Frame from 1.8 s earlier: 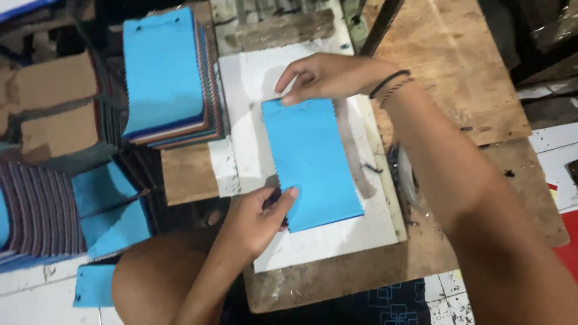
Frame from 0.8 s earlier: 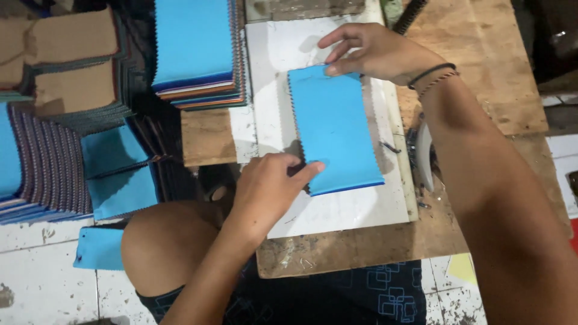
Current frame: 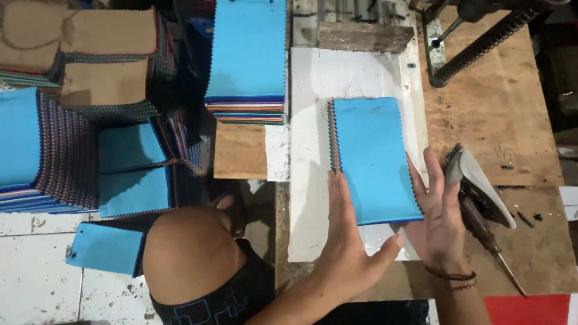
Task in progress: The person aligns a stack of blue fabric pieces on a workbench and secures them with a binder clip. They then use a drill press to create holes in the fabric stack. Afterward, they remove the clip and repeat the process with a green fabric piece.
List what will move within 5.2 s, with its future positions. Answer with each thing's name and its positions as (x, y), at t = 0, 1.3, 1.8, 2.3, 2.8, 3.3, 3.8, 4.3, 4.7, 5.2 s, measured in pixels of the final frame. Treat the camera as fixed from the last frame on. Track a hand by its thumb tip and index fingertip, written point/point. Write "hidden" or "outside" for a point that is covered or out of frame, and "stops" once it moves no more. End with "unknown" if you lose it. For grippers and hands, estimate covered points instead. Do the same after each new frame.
blue fabric swatch stack: (374, 161) (385, 159) (400, 160) (385, 159) (381, 158) (381, 158) (382, 157) (381, 154) (381, 160) (380, 160)
left hand: (400, 237)/(339, 177) (358, 227)/(361, 207) (376, 150)/(336, 121) (386, 127)/(340, 105) (353, 232)/(361, 212) (353, 227)/(355, 209) (353, 242)/(355, 227) (358, 235)/(361, 216) (356, 224)/(360, 214) (339, 232)/(337, 202)
right hand: (456, 180)/(427, 148) (409, 228)/(417, 208) (461, 166)/(448, 138) (411, 129)/(413, 107) (417, 226)/(416, 206) (413, 225)/(416, 207) (390, 219)/(392, 201) (390, 218)/(387, 200) (392, 144)/(375, 130) (370, 234)/(371, 207)

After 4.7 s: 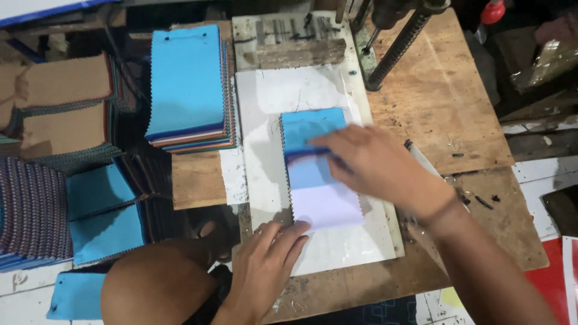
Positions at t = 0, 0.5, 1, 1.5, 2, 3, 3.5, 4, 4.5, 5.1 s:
black binder clip: hidden hidden hidden hidden (453, 179) (321, 255) (319, 259) (306, 249) (306, 246) (336, 222)
left hand: (305, 236)/(308, 226) (296, 246)/(292, 217) (294, 242)/(290, 222) (297, 232)/(299, 225) (305, 217)/(303, 243) (319, 263)/(299, 235) (309, 250)/(303, 238) (306, 220)/(297, 243) (307, 218)/(291, 244) (307, 217)/(296, 242)
right hand: (326, 155)/(309, 145) (320, 244)/(315, 218) (326, 227)/(322, 209) (328, 213)/(325, 191) (417, 197)/(426, 178) (336, 264)/(337, 269) (329, 270)/(319, 274) (317, 266)/(312, 286) (314, 262)/(317, 282) (344, 242)/(335, 267)

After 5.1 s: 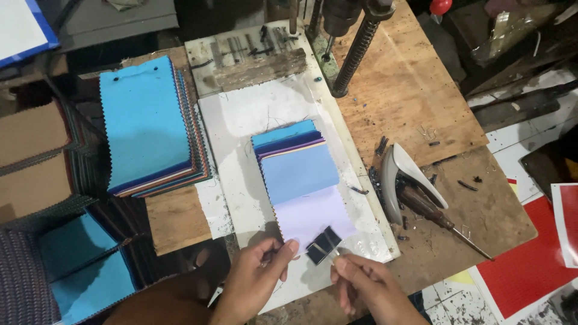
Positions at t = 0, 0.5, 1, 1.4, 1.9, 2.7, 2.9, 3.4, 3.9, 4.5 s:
blue fabric swatch stack: (302, 187) (301, 187) (301, 188) (307, 190) (307, 190) (317, 205) (325, 214) (310, 208) (309, 215) (310, 219)
black binder clip: (323, 246) (326, 241) (324, 243) (327, 250) (336, 260) (336, 260) hidden hidden hidden hidden
gray and white plier stapler: (405, 178) (405, 178) (405, 178) (405, 178) (405, 178) (397, 164) (391, 166) (289, 202) (269, 200) (261, 196)
left hand: (295, 242)/(289, 269) (298, 243)/(293, 270) (298, 243)/(295, 267) (306, 173)/(275, 132) (322, 237)/(318, 220) (259, 163)/(261, 151) (257, 181)/(262, 173) (252, 205)/(254, 190) (252, 203)/(253, 196) (254, 198)/(254, 198)
right hand: (337, 259)/(333, 286) (333, 252)/(325, 278) (330, 250)/(316, 272) (350, 250)/(339, 253) (381, 212)/(374, 201) (380, 186)/(379, 162) (387, 186)/(391, 156) (304, 215)/(288, 187) (281, 212)/(272, 187) (270, 204)/(270, 188)

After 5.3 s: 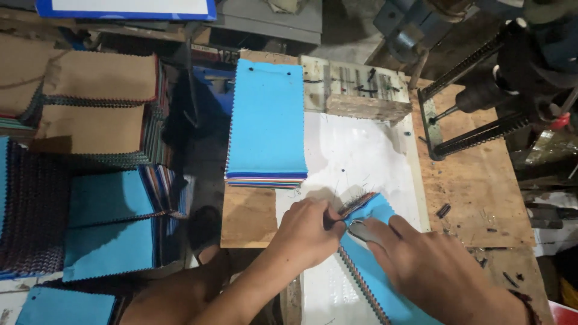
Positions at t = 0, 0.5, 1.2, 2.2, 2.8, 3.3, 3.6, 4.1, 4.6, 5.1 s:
blue fabric swatch stack: (384, 264) (387, 268) (386, 260) (399, 270) (398, 270) (397, 267) (398, 268) (398, 261) (402, 239) (400, 241)
gray and white plier stapler: (372, 235) (366, 228) (373, 242) (371, 244) (378, 239) (488, 261) (470, 257) (494, 257) stops
left hand: (341, 224)/(336, 228) (338, 224)/(336, 237) (341, 222)/(343, 229) (352, 225)/(347, 232) (346, 225)/(340, 230) (313, 220)/(356, 198) (323, 230)/(330, 204) (381, 269)/(341, 229) (403, 275)/(359, 231) (355, 298)/(366, 275)
right hand: (370, 248)/(367, 228) (377, 232)/(374, 228) (375, 257)/(373, 229) (380, 258)/(375, 230) (396, 256)/(391, 229) (526, 257)/(508, 230) (500, 258)/(491, 234) (436, 272)/(425, 244) (420, 278)/(434, 239) (451, 195)/(435, 177)

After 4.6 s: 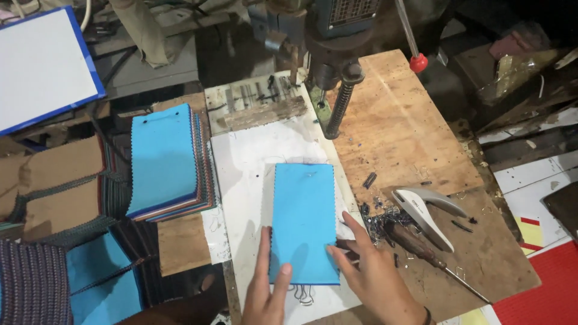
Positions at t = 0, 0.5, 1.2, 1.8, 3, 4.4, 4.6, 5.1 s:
blue fabric swatch stack: (304, 224) (305, 226) (295, 214) (295, 175) (293, 139) (296, 137) (296, 134) (289, 136)
black binder clip: (304, 293) (305, 295) (250, 261) hidden hidden hidden hidden hidden
left hand: (286, 258)/(264, 228) (283, 290)/(281, 266) (288, 295)/(265, 279) (260, 217)/(252, 191) (283, 168)/(254, 148) (277, 172)/(270, 156) (277, 168)/(270, 155) (267, 171)/(261, 157)
right hand: (331, 255)/(344, 213) (330, 170)/(322, 157) (343, 183)/(338, 171) (350, 171)/(346, 160) (343, 130)/(334, 121) (337, 150)/(339, 123) (337, 149)/(340, 123) (332, 153)/(336, 124)

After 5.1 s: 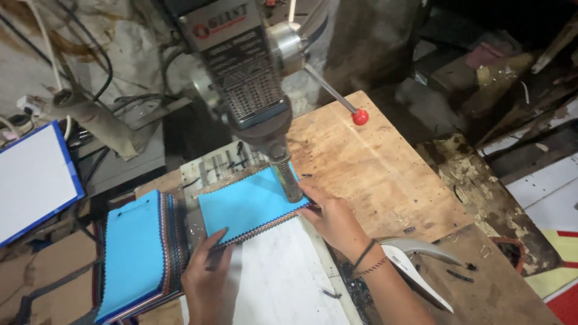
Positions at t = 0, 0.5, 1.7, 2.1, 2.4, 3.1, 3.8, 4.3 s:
drill press feed handle with red knobs: (325, 83) (325, 83) hidden (330, 39) (320, 40) (320, 34) (324, 37) (315, 42)
left hand: (232, 247)/(226, 232) (239, 255)/(205, 236) (265, 237)/(238, 194) (265, 238)/(239, 196) (264, 236)/(240, 195) (263, 235)/(240, 196) (264, 237)/(242, 199) (265, 238)/(244, 199)

